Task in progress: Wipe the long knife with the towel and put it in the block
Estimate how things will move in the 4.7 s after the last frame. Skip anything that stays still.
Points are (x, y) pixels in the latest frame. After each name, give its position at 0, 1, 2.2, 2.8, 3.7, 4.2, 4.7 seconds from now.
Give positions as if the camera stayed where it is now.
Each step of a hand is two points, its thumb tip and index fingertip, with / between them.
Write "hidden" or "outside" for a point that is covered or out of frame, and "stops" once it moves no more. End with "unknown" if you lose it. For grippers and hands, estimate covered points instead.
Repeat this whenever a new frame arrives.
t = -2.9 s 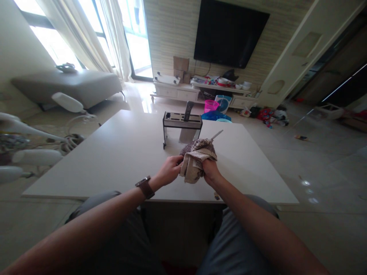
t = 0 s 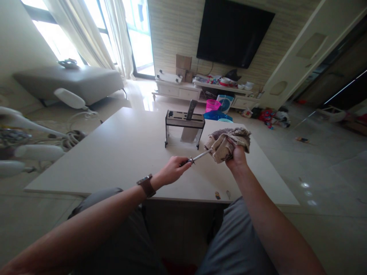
brown and beige towel: (228, 143) (208, 152) hidden (207, 154) stops
right hand: (228, 138)/(228, 136) (206, 148)/(209, 144) unknown

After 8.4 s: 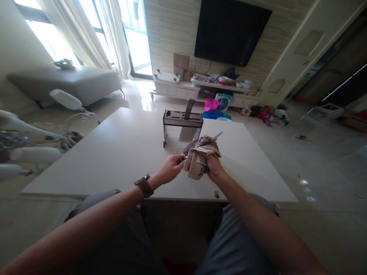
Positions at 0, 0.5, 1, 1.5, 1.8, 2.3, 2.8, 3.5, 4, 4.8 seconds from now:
brown and beige towel: (201, 155) (201, 155) (200, 155) (198, 155) (200, 155) (227, 140) (230, 140) (202, 150) (201, 151) (199, 153)
right hand: (197, 151)/(201, 147) (197, 151)/(200, 147) (196, 151)/(200, 148) (192, 154)/(196, 150) (195, 152)/(199, 149) (224, 135)/(225, 133) (229, 134)/(229, 133) (198, 149)/(203, 145) unknown

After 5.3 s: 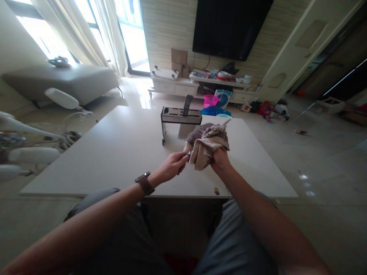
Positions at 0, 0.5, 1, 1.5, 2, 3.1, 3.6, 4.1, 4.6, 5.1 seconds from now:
long thin knife with black handle: (201, 144) (201, 152) (199, 141) (198, 144) (199, 146) (198, 144) (199, 144) (202, 151) (199, 144) (195, 142)
brown and beige towel: (207, 144) (234, 134) (212, 143) (198, 151) hidden (197, 152) (203, 147) (220, 140) (235, 134) (198, 152)
left hand: (191, 156)/(188, 164) (192, 160)/(190, 168) (188, 154)/(186, 163) (188, 156)/(183, 165) (190, 157)/(187, 166) (190, 156)/(185, 164) (191, 156)/(188, 165) (196, 165)/(189, 169) (192, 160)/(187, 161) (192, 158)/(189, 161)
right hand: (203, 142)/(208, 138) (232, 129)/(235, 127) (209, 139)/(211, 137) (193, 150)/(198, 144) unknown

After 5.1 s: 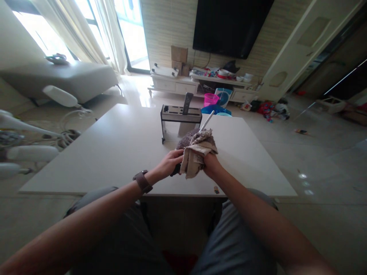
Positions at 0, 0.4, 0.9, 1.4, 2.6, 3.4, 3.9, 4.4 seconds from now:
long thin knife with black handle: (194, 141) (198, 142) (200, 146) (199, 144) (200, 144) (200, 147) (200, 143) (203, 148)
brown and beige towel: (197, 150) (198, 151) (218, 137) (233, 133) (212, 140) (217, 139) (202, 146) hidden
left hand: (191, 156)/(188, 160) (192, 157)/(187, 163) (191, 157)/(185, 164) (188, 155)/(184, 164) (190, 155)/(185, 164) (191, 160)/(184, 166) (189, 158)/(188, 163) (192, 161)/(188, 164)
right hand: (193, 147)/(196, 144) (194, 148)/(199, 144) (214, 134)/(218, 133) (234, 127)/(232, 126) (209, 136)/(213, 134) (214, 135)/(217, 133) (198, 143)/(204, 140) unknown

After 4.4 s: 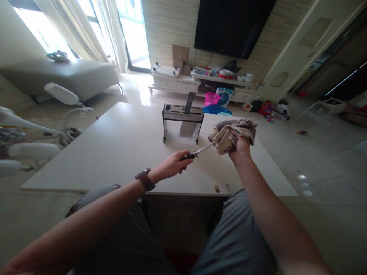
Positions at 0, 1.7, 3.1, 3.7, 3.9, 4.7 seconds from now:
long thin knife with black handle: (205, 147) (201, 145) (156, 120) (176, 121) (183, 121) (195, 112)
brown and beige towel: hidden hidden (193, 149) (187, 140) (189, 138) (173, 136)
left hand: (194, 160)/(189, 163) (193, 157)/(182, 166) (181, 146)/(175, 145) (186, 153)/(184, 156) (186, 154)/(187, 153) (164, 133)/(169, 133)

